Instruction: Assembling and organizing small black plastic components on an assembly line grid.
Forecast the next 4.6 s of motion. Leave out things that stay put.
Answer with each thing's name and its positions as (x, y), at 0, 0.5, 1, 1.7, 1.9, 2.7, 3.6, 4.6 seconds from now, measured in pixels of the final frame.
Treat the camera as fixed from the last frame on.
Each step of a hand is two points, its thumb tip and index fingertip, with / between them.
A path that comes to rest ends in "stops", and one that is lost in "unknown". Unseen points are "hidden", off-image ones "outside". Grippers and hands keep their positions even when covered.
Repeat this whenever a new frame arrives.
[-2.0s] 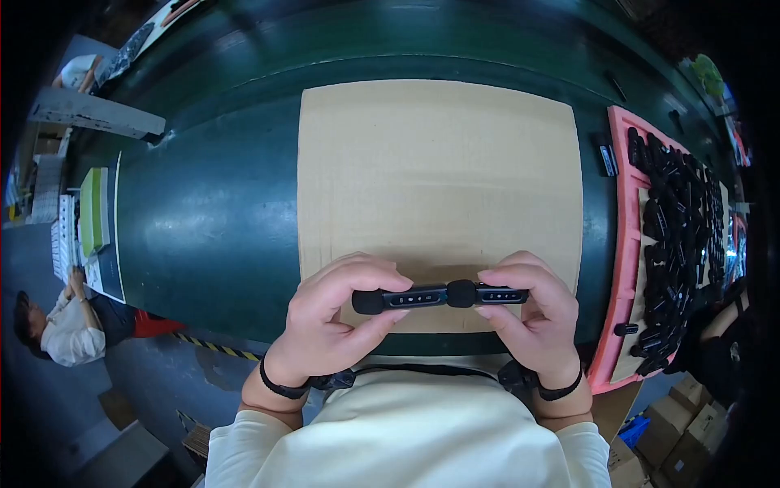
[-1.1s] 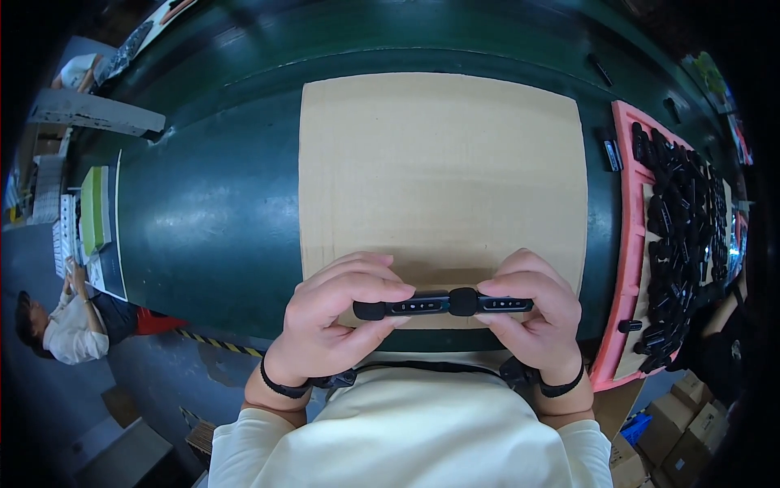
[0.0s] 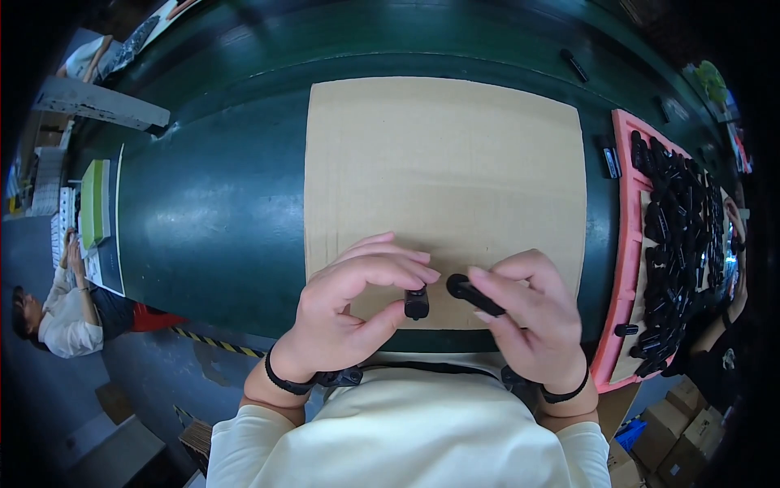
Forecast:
black clip-on microphone: (417, 300) (406, 289) (309, 138) (339, 136) (340, 136) (341, 107) (319, 91) (319, 91)
black clip-on microphone: (475, 295) (410, 298) (255, 154) (298, 135) (304, 136) hidden (308, 71) (308, 71)
black clip-on microphone: (574, 66) (574, 66) (574, 66) (574, 66) (574, 66) (574, 66) (451, 33) (276, 88)
left hand: (409, 304)/(417, 285) (397, 292)/(401, 273) (306, 153)/(303, 138) (342, 167)/(337, 138) (342, 161)/(342, 128) (344, 134)/(346, 87) (284, 56)/(278, 27) (344, 144)/(340, 107)
right hand: (482, 312)/(476, 280) (452, 301)/(440, 284) (409, 158)/(400, 136) (402, 171)/(388, 132) (403, 164)/(384, 120) unknown

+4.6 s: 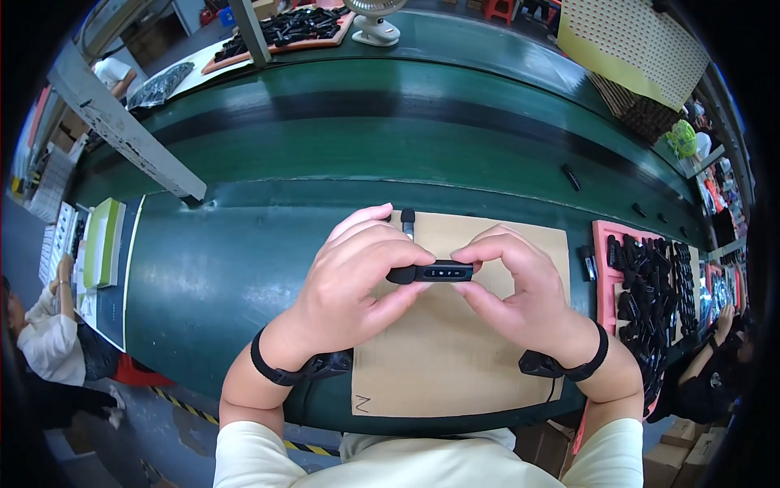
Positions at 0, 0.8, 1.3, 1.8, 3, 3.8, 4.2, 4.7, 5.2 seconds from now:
black clip-on microphone: (430, 272) (444, 291) (438, 251) (433, 233) stops
black clip-on microphone: (570, 177) (570, 177) (570, 177) (570, 177) (463, 177) (463, 292) (466, 298) (471, 301) (473, 249)
left hand: (416, 284)/(426, 262) (421, 290)/(434, 275) (414, 301)/(414, 283) unknown
right hand: (457, 289)/(459, 259) (453, 248)/(443, 233) (441, 231)/(437, 226) (434, 213)/(436, 211) (474, 188)/(476, 178) (466, 307)/(464, 274) (464, 307)/(463, 277) (466, 279)/(455, 259) (470, 235)/(465, 227)

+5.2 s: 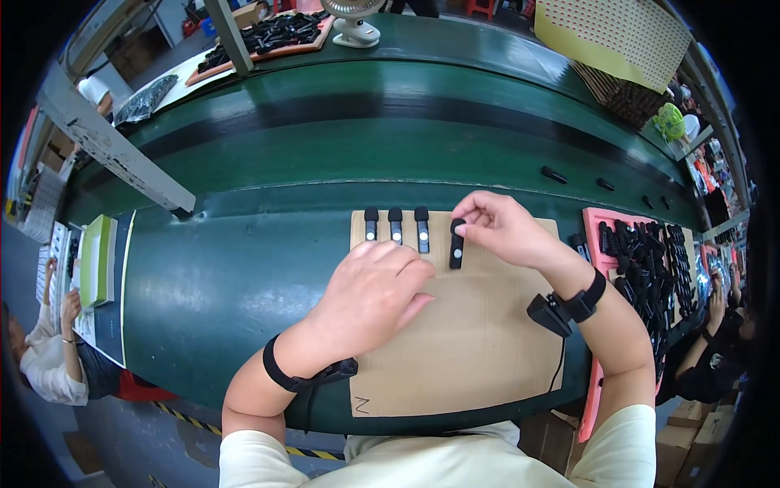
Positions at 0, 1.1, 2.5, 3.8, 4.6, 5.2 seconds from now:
black clip-on microphone: (457, 244) (447, 229) stops
black clip-on microphone: (555, 174) (514, 157) (461, 306) (456, 320) (482, 251) (471, 229)
left hand: (424, 299)/(426, 278) (421, 314)/(423, 290) (424, 319)/(440, 296) (431, 327)/(449, 310) (434, 321)/(430, 284) (432, 332)/(431, 299)
right hand: (457, 231)/(452, 223) (509, 169)/(512, 156) (467, 319)/(466, 289) (464, 310)/(452, 286) (488, 253)/(485, 232) (468, 214)/(468, 209)

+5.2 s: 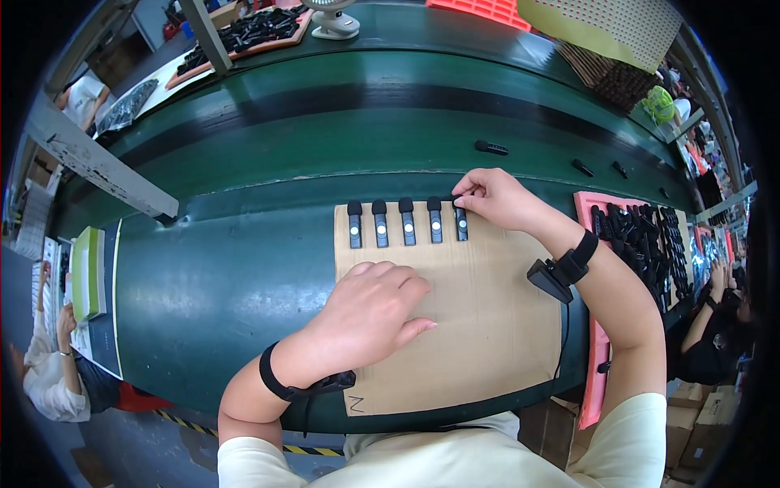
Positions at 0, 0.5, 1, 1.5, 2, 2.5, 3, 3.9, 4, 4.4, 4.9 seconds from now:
black clip-on microphone: (491, 148) (491, 148) (461, 143) (464, 306) (473, 330) (476, 331) (473, 353) (482, 219) stops
black clip-on microphone: (583, 167) (583, 167) (583, 167) (583, 167) (583, 167) (583, 167) (583, 167) (583, 167) (583, 167) (583, 167) (479, 151)
right hand: (457, 203)/(457, 198) (468, 169)/(470, 161) (477, 154)/(478, 143) (475, 324)/(474, 293) (466, 348)/(473, 314) (460, 348)/(474, 323) (472, 317)/(454, 302) (477, 199)/(476, 196) (476, 198)/(475, 196) (477, 186)/(478, 184) (489, 158)/(489, 148)

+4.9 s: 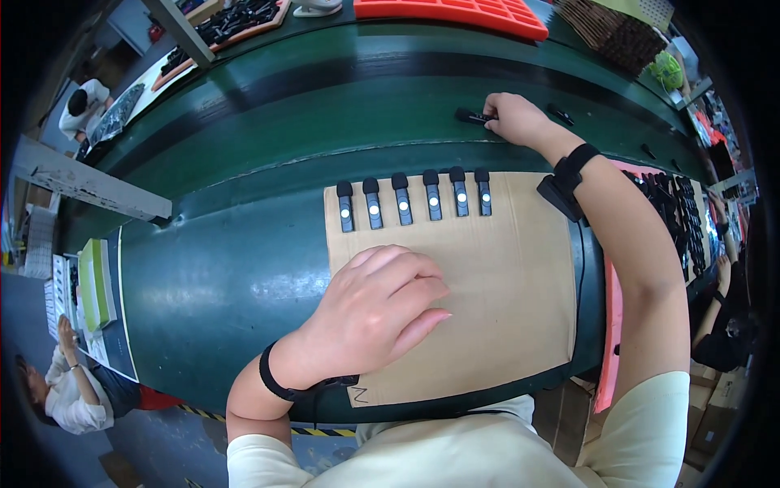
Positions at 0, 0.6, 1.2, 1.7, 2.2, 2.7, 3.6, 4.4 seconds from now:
black clip-on microphone: (475, 117) (541, 445) (582, 478) (556, 435) (524, 412) (508, 420) (523, 228) (505, 190)
left hand: (433, 317)/(438, 294) (465, 397)/(480, 371) (503, 426)/(515, 410) (494, 412)/(512, 395) (486, 399)/(496, 382) (472, 398)/(488, 386) (348, 352)/(350, 339) (314, 288)/(316, 281)
right hand: (489, 124)/(489, 114) (517, 378)/(497, 363) (517, 421)/(533, 407) (511, 401)/(530, 392) (498, 389)/(513, 382) (506, 407)/(514, 384) (517, 205)/(515, 191) (492, 160)/(493, 156)

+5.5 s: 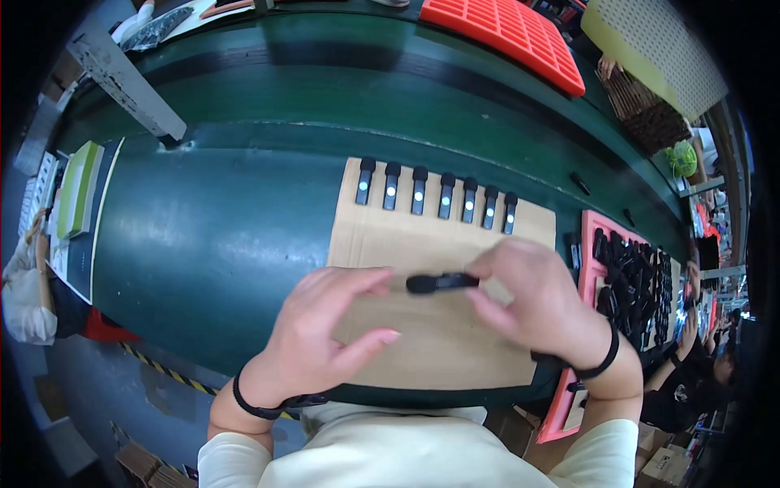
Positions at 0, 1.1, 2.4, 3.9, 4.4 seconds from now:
black clip-on microphone: (442, 282) (478, 373) (457, 372) (516, 219) (519, 220)
black clip-on microphone: (580, 183) (580, 183) (580, 183) (580, 183) (480, 134)
left hand: (381, 318)/(383, 287) (444, 378)/(458, 358) (443, 375)/(461, 360) unknown
right hand: (478, 288)/(482, 268) (462, 378)/(479, 357) (486, 385)/(500, 360) (527, 194)/(521, 187) (502, 155)/(490, 151)

